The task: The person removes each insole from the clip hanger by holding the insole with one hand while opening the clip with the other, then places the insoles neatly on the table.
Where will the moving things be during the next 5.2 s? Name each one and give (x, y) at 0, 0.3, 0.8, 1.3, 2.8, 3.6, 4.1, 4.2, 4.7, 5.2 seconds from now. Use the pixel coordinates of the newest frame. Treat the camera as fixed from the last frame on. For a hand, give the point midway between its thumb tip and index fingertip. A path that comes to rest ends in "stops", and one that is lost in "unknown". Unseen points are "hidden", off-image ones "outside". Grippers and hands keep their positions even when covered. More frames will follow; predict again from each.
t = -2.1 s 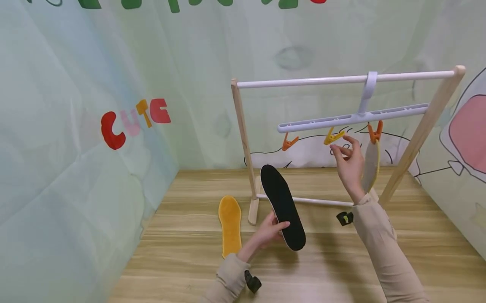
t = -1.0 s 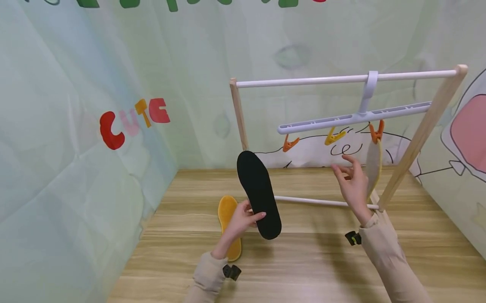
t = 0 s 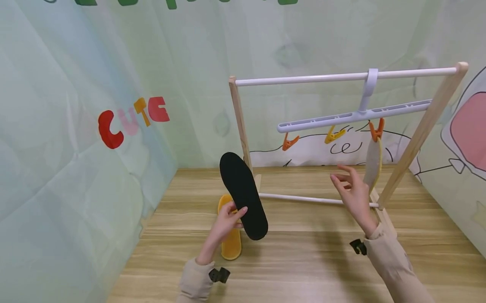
black insole: (245, 195) (239, 197) (230, 205) (224, 211) (232, 225) stops
left hand: (238, 206) (233, 208) (222, 210) (216, 212) (221, 225) (214, 227) (209, 221) (210, 219) (216, 212) (227, 206)
right hand: (325, 171) (325, 173) (322, 177) (321, 179) (327, 182) (326, 185) (325, 186) (325, 186) (332, 184) (337, 182)

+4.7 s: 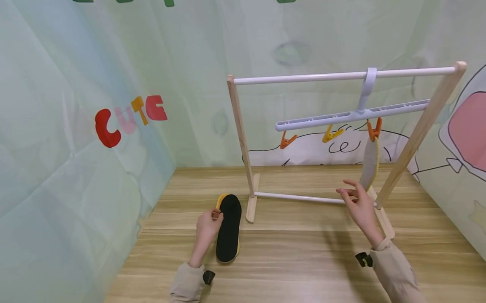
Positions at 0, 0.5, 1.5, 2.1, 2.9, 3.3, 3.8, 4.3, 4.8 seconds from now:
gray insole with yellow edge: (369, 167) (369, 167) (369, 163) (367, 172) (366, 172) (366, 172) (362, 172) (356, 174) (353, 177)
left hand: (214, 212) (226, 206) (246, 209) (254, 212) (271, 219) (284, 219) (294, 218) (293, 218) (299, 215)
right hand: (331, 184) (336, 181) (353, 167) (367, 156) (368, 139) (367, 137) (362, 135) (354, 134) (349, 135)

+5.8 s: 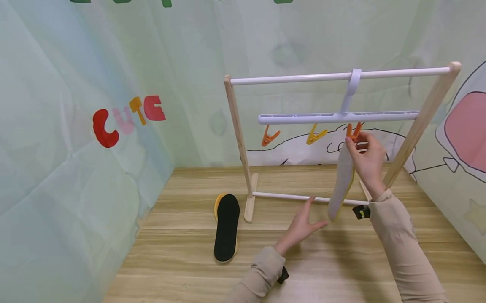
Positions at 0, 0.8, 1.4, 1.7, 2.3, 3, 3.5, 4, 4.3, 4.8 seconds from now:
left hand: (311, 207) (319, 214) (318, 212) (315, 208) (314, 210) (313, 212) (311, 213) stops

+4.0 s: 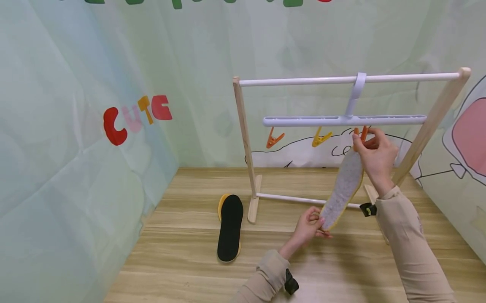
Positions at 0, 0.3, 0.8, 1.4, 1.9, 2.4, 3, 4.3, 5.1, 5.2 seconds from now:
gray insole with yellow edge: (345, 188) (346, 187) (345, 187) (336, 215) (332, 216) (329, 216) (322, 213) (296, 204) (262, 194) (260, 194)
left hand: (315, 217) (315, 217) (313, 217) (311, 222) (309, 222) (307, 220) (302, 217) (279, 208) (248, 199) (246, 199)
right hand: (347, 134) (347, 133) (348, 132) (349, 131) (347, 131) (349, 129) (354, 131) (358, 144) (351, 175) (351, 178)

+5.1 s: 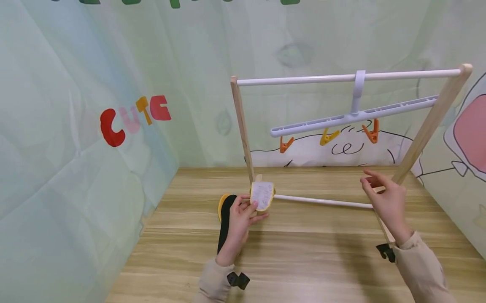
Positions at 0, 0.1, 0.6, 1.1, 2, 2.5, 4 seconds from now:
gray insole with yellow edge: (262, 194) (260, 194) (249, 192) (238, 185) (226, 182) (226, 186) (225, 203)
left hand: (247, 200) (245, 200) (233, 197) (222, 190) (210, 187) (210, 189) (209, 205)
right hand: (352, 174) (351, 177) (345, 186) (337, 199) (330, 212) (331, 215) (334, 220)

